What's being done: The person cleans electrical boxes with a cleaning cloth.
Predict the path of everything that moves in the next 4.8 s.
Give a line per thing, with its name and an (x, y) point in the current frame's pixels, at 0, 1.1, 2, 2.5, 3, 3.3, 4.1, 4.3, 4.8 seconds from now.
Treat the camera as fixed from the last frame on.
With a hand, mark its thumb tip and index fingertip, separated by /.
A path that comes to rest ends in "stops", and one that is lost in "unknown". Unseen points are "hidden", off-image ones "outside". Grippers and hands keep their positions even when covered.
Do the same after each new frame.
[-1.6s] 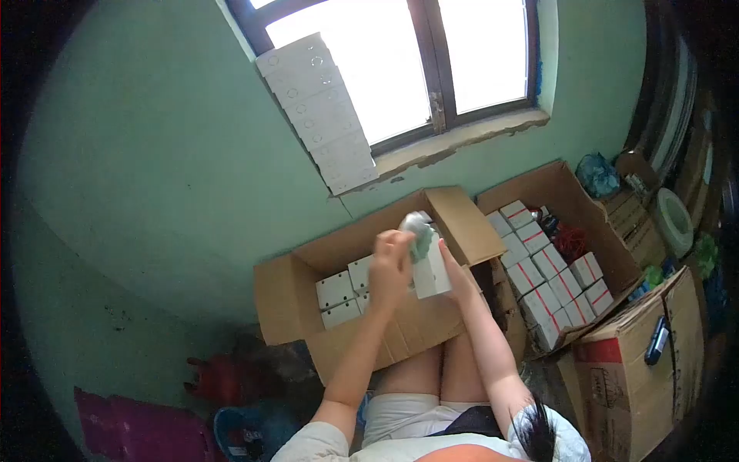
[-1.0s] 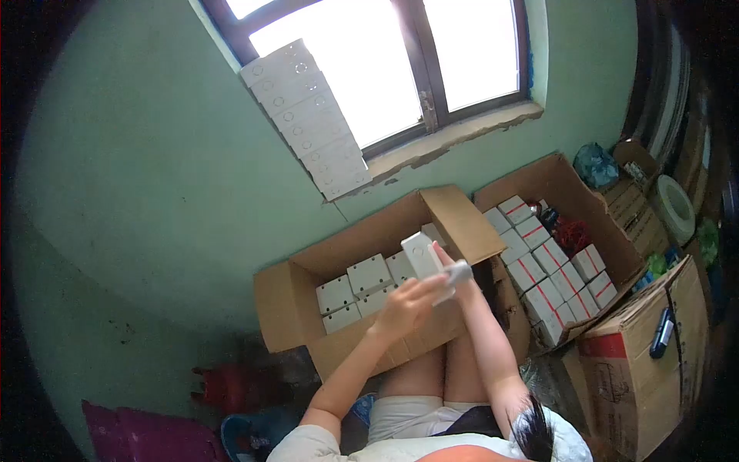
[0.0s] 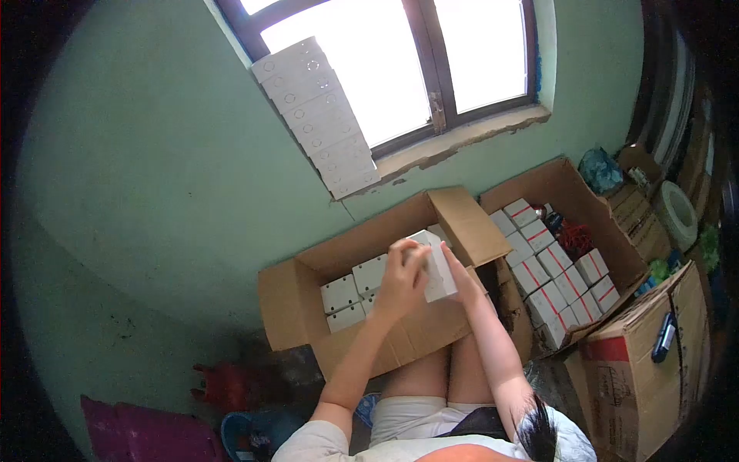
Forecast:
white square electrical box: (434, 266) (419, 277) (421, 278) (422, 285) (424, 285) (420, 285) (418, 284) (423, 288) (424, 288)
small green cleaning cloth: (413, 251) hidden hidden (406, 259) (419, 259) (443, 286) (456, 296) (418, 254) (428, 272)
left hand: (422, 273)/(423, 253) (411, 315)/(428, 308) (423, 311)/(437, 302) (405, 277)/(412, 260) (413, 273)/(415, 251) (428, 293)/(439, 279) (441, 311)/(460, 306) (411, 271)/(421, 253) (419, 286)/(432, 275)
right hand: (446, 243)/(423, 250) (436, 256)/(425, 258) stops

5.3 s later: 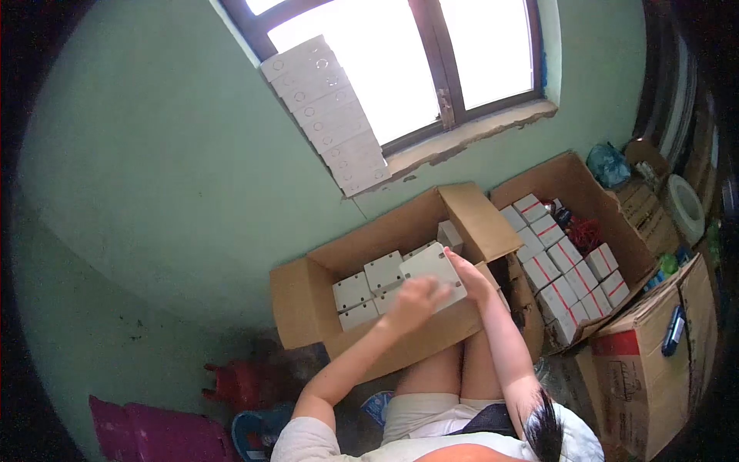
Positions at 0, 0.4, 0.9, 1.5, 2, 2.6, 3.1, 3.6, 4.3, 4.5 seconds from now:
white square electrical box: (432, 277) (433, 279) (431, 278) (434, 279) (436, 280) (438, 268) (452, 247) (454, 251) (455, 239) (457, 240)
small green cleaning cloth: (441, 291) (432, 279) (454, 305) (408, 267) (411, 269) (442, 293) (476, 277) (466, 279) (460, 258) (458, 262)
left hand: (427, 292)/(440, 279) (425, 289)/(435, 278) (439, 316)/(455, 312) (410, 288)/(421, 273) (404, 281)/(413, 267) (431, 304)/(447, 295) (468, 292)/(482, 284) (463, 291)/(469, 280) (448, 275)/(464, 262) (452, 281)/(468, 272)
right hand: (448, 248)/(433, 254) (448, 248)/(431, 256) (446, 247)/(430, 254) (449, 248)/(431, 256) (449, 247)/(431, 256) (461, 244)/(441, 248) (479, 238)/(457, 232) stops

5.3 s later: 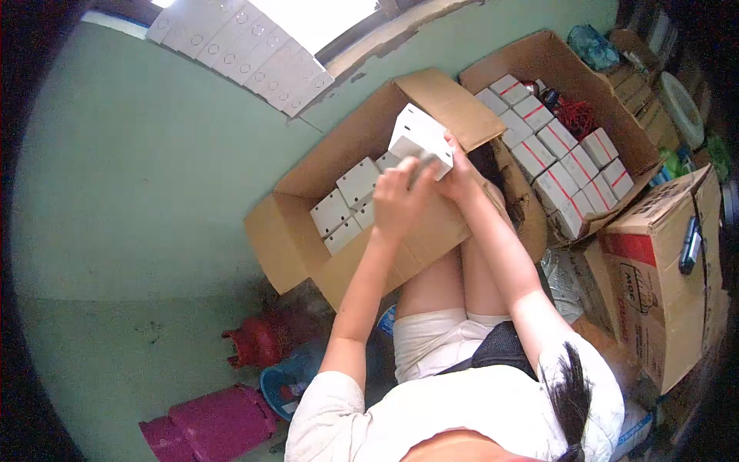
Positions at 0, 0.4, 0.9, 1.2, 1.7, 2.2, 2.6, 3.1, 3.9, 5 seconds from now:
white square electrical box: (421, 140) (418, 141) (420, 139) (418, 137) (422, 138) (423, 137) (423, 144) (420, 153) (414, 167) (402, 191)
small green cleaning cloth: (425, 165) (415, 167) (414, 165) (431, 175) (437, 174) (424, 169) (383, 160) (397, 174) (424, 202) (386, 183)
left hand: (417, 179)/(434, 163) (412, 181)/(425, 166) (408, 178)/(423, 162) (427, 189)/(443, 176) (433, 189)/(448, 175) (419, 188)/(439, 175) (393, 181)/(388, 154) (405, 193)/(391, 170) (403, 219)/(410, 196) (389, 191)/(393, 169)
right hand: (448, 131)/(421, 126) (446, 132)/(419, 128) (447, 132)/(421, 131) (446, 131)/(420, 130) (449, 132)/(422, 129) (449, 131)/(422, 128) (451, 128)/(421, 125) (458, 125)/(416, 124) (406, 157)/(393, 153) (397, 183)/(385, 162)

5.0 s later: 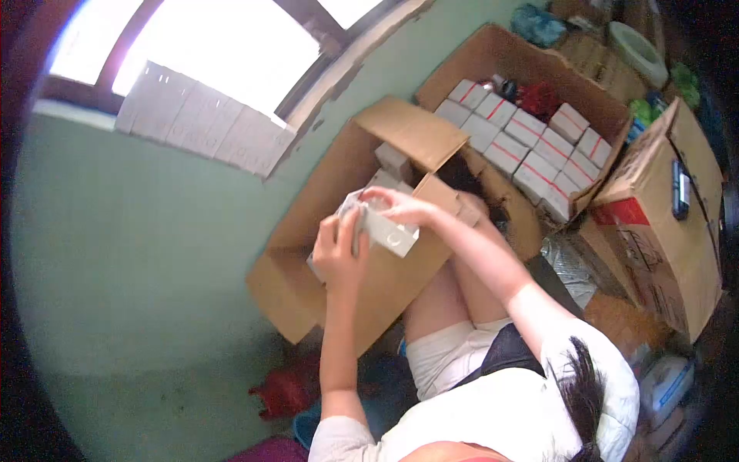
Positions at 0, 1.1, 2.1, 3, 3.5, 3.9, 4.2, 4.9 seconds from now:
white square electrical box: (379, 224) (377, 180) (370, 192) (375, 187) (381, 199) (382, 198) (381, 196) (389, 205)
small green cleaning cloth: (356, 223) (324, 235) (356, 198) (330, 199) (362, 187) (376, 203) (386, 215) (377, 176)
left hand: (361, 230)/(358, 210) (330, 241)/(317, 222) (361, 199)/(357, 182) (340, 210)/(323, 187) (369, 206)/(367, 196) (369, 195)/(367, 189) (375, 221)/(375, 217) (382, 189)/(379, 176)
right hand: (371, 219)/(357, 201) (380, 172)/(400, 155) (390, 201)/(387, 177) (389, 186)/(393, 164) (382, 185)/(386, 175) (382, 186)/(386, 176) (385, 181)/(387, 173) (393, 170)/(386, 169)

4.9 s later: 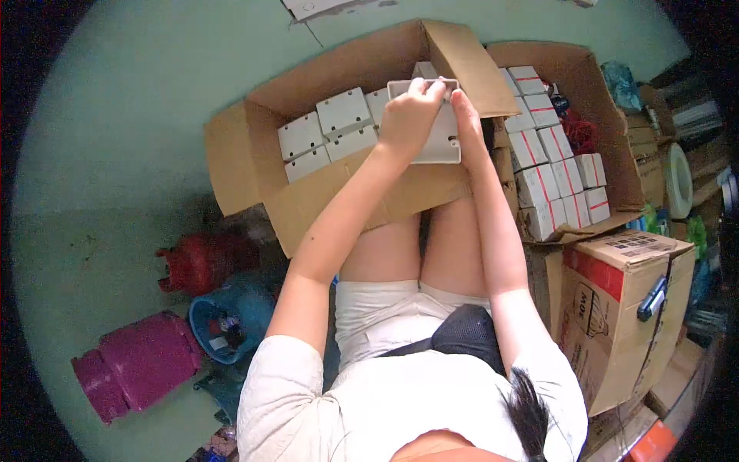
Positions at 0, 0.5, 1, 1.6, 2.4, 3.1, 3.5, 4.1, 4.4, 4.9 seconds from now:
small green cleaning cloth: (436, 87) (432, 95) (441, 153) (424, 148) (420, 91) (312, 155) (311, 155) (316, 156) stops
left hand: (432, 101)/(439, 88) (449, 115)/(444, 108) (424, 155)/(437, 148) (412, 166)/(415, 160) (405, 107)/(404, 106) (315, 160)/(304, 149) (316, 162)/(304, 151) (321, 162)/(309, 150) stops
right hand: (458, 92)/(442, 86) (461, 92)/(443, 93) (461, 96)/(441, 96) (452, 93)/(438, 91) (434, 87)/(419, 96) unknown

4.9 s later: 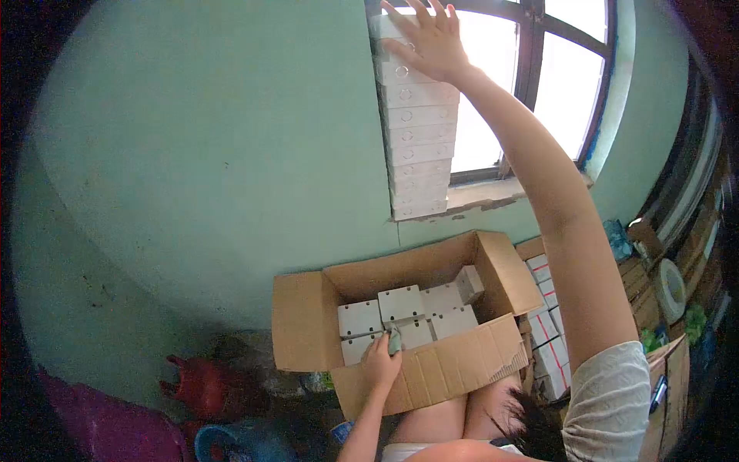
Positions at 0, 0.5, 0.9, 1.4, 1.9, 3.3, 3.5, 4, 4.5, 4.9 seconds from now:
white square electrical box: (418, 25) (412, 28) (408, 49) (408, 49) hidden hidden hidden hidden hidden hidden
right hand: (390, 42)/(390, 4) (427, 22)/(458, 21) (386, 90)/(399, 53) (397, 115)/(403, 78) (381, 158)/(375, 135) (454, 151)/(440, 164) (446, 153)/(430, 156) (460, 169)/(449, 173) (455, 330)/(452, 301) (466, 276)/(471, 273)

